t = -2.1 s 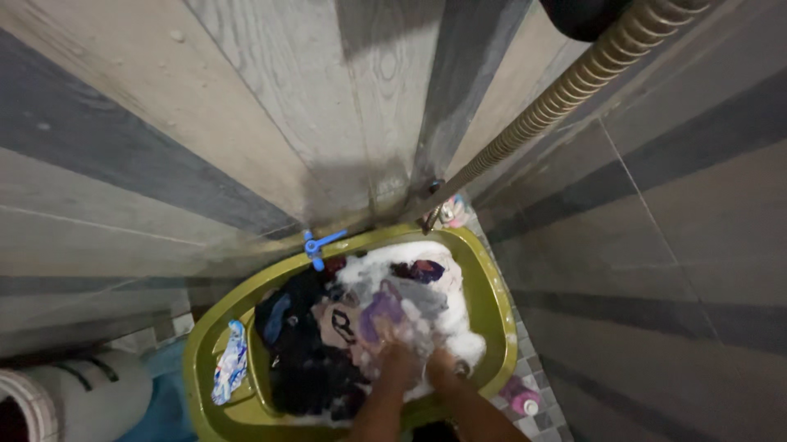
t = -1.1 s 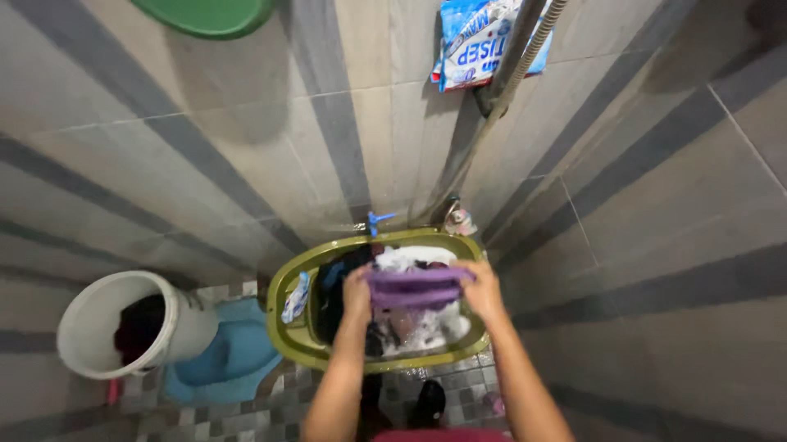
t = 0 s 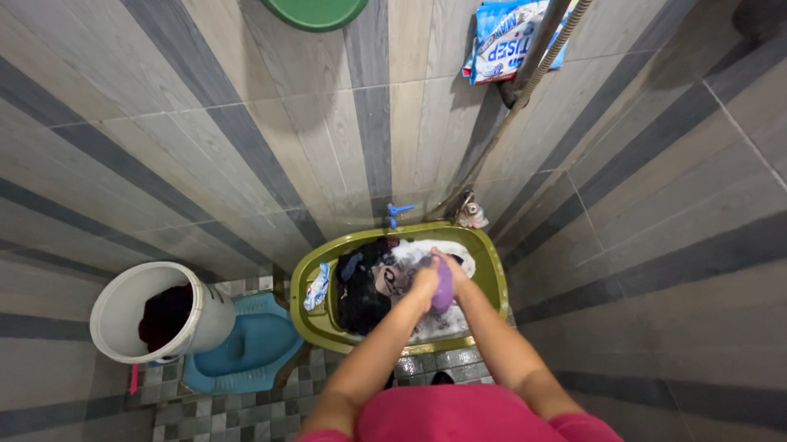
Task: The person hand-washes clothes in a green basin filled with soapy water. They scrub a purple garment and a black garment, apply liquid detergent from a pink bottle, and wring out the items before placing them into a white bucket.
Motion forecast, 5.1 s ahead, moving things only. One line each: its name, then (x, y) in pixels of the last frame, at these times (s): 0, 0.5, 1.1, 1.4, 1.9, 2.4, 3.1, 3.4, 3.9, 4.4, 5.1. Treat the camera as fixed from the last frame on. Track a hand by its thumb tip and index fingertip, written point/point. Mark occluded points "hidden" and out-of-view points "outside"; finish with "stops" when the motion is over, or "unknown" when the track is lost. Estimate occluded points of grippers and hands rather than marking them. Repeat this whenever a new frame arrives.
purple garment: (441, 285) (426, 289) (423, 282) (432, 277) (416, 274) (420, 273) (435, 289) (434, 287) (439, 295) (433, 273) (444, 271)
left hand: (429, 252)/(433, 264) (417, 242)/(426, 258) (413, 236)/(433, 248) (419, 230)/(433, 240) (412, 247)/(434, 256) (450, 266)/(443, 277) (435, 248)/(444, 260) (427, 261)/(433, 276) (439, 264)/(440, 280) (419, 236)/(438, 251) (455, 284)/(459, 277)
right hand: (423, 254)/(417, 259) (426, 257)/(429, 257) (422, 261)/(425, 258) (434, 260)/(440, 226) (408, 268)/(418, 264) (437, 251)/(426, 253) (444, 237)/(432, 248) (436, 242)/(440, 247) (433, 260)/(423, 266) (421, 276)/(421, 275) (441, 237)/(439, 234)

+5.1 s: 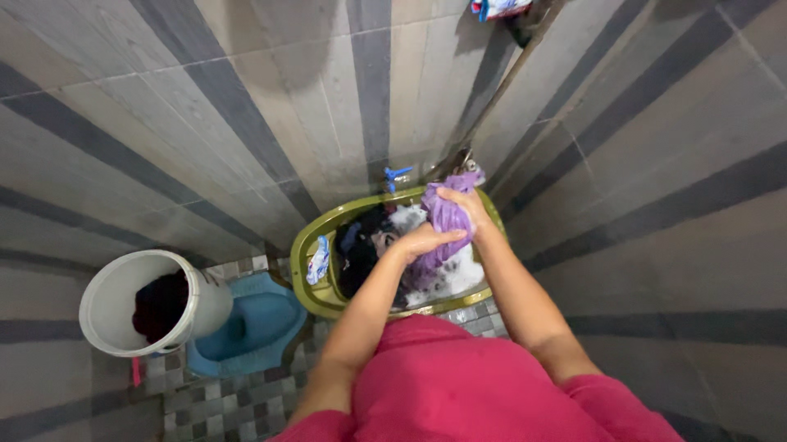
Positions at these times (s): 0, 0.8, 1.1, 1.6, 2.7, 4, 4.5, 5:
purple garment: (448, 225) (443, 234) (457, 245) (436, 270) (439, 236) (442, 227) (434, 253) (427, 254)
left hand: (460, 235)/(463, 229) (412, 229)/(416, 229) (413, 267)/(413, 261) (428, 282)/(427, 267) (437, 220)/(447, 230) (440, 178)/(438, 199) (418, 202)/(431, 207) (418, 215)/(443, 227)
right hand: (441, 191)/(438, 189) (477, 202)/(476, 203) (478, 223)/(474, 230) (455, 279)/(456, 255) (439, 223)/(441, 226) (447, 170)/(437, 178) (414, 208)/(415, 214) (419, 218)/(418, 226)

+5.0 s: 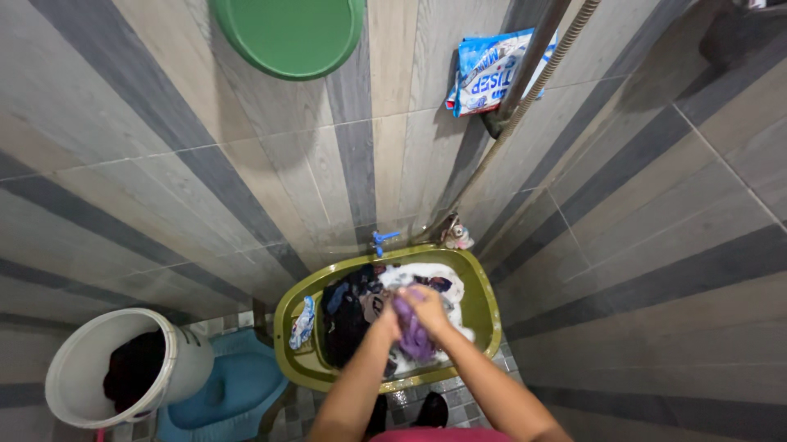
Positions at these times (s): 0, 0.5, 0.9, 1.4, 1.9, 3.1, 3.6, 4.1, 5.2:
purple garment: (411, 327) (398, 289) (396, 303) (419, 295) (392, 310) (436, 309) (417, 306) (425, 338) (432, 289)
left hand: (403, 283)/(428, 296) (422, 279)/(421, 288) (385, 262)/(409, 266) (403, 251)/(423, 261) (394, 279)/(413, 286) (436, 284)/(438, 293) (410, 279)/(419, 296) (408, 299)/(419, 308) (405, 305)/(405, 305)
right hand: (403, 291)/(402, 297) (408, 264)/(406, 264) (395, 288)/(398, 281) (420, 300)/(414, 258) (388, 304)/(397, 298) (443, 265)/(430, 270) (419, 267)/(418, 272) (410, 291)/(401, 301) (464, 268)/(461, 260)

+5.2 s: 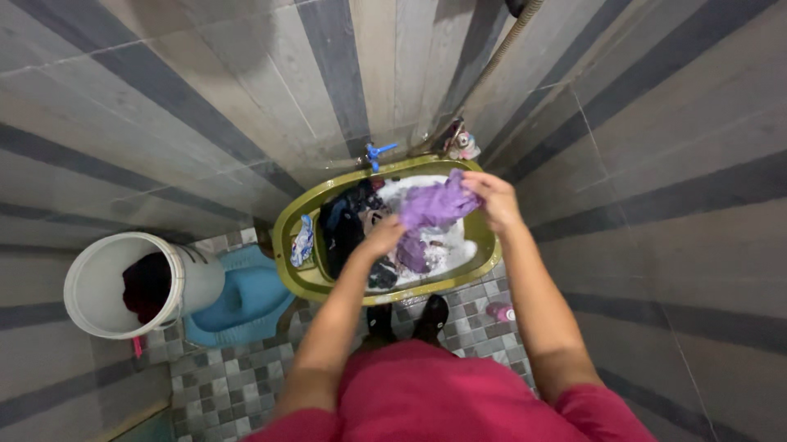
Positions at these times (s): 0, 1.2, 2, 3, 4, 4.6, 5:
purple garment: (435, 206) (408, 248) (396, 247) (386, 160) (421, 220) (430, 220) (414, 217)
left hand: (407, 223)/(408, 223) (403, 267)/(397, 238) (405, 265)/(397, 234) (426, 152)/(423, 140) (406, 171)/(430, 191) (443, 193)/(449, 200) (407, 191)/(411, 204)
right hand: (470, 183)/(467, 174) (419, 246)/(421, 228) (421, 252)/(426, 247) (421, 178)/(425, 131) (415, 186)/(420, 181) (449, 156)/(430, 165) (411, 172)/(418, 176)

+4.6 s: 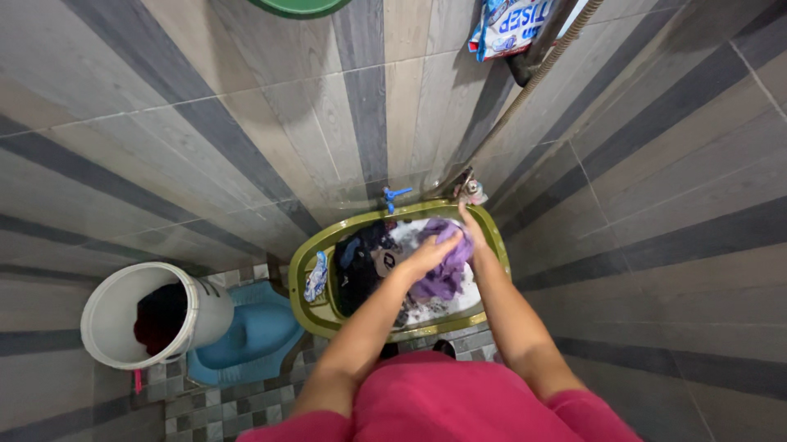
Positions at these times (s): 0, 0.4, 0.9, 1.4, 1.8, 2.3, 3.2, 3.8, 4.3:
purple garment: (445, 260) (429, 257) (423, 258) (422, 253) (440, 230) (454, 229) (447, 221) (440, 250) (424, 302)
left hand: (458, 234)/(463, 241) (422, 233)/(425, 245) (410, 230)/(416, 236) (399, 217)/(425, 234) (437, 207)/(447, 214) (463, 241)/(464, 234) (394, 201)/(393, 213) (380, 215)/(379, 217) (389, 298)/(375, 278)
right hand: (463, 200)/(445, 209) (427, 215)/(433, 219) (423, 229)/(423, 236) (418, 223)/(415, 220) (455, 204)/(459, 211) (449, 194)/(452, 193) (521, 172)/(508, 177) (511, 206)/(508, 207) (474, 296)/(478, 284)

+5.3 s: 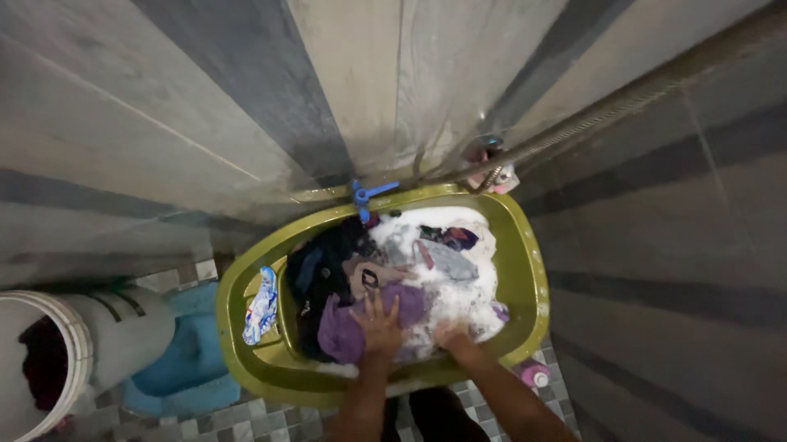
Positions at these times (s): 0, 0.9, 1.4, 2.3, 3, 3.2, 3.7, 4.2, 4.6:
purple garment: (379, 318) (419, 309) (406, 306) (472, 328) (404, 294) (428, 291) (417, 305) (464, 298) (452, 281)
left hand: (411, 331)/(398, 295) (405, 338)/(407, 331) (414, 346)/(410, 336) (456, 299)/(448, 273) (400, 236)/(413, 244) (414, 241)/(437, 255) (406, 225)/(433, 240) (496, 298)/(496, 286) (468, 319)/(446, 303)
right hand: (429, 325)/(436, 316) (461, 323)/(457, 305) (428, 336)/(429, 325) (509, 317)/(541, 244) (402, 238)/(402, 256) (410, 236)/(401, 245) (422, 267)/(422, 262) (472, 233)/(460, 221) (447, 228)/(450, 219)

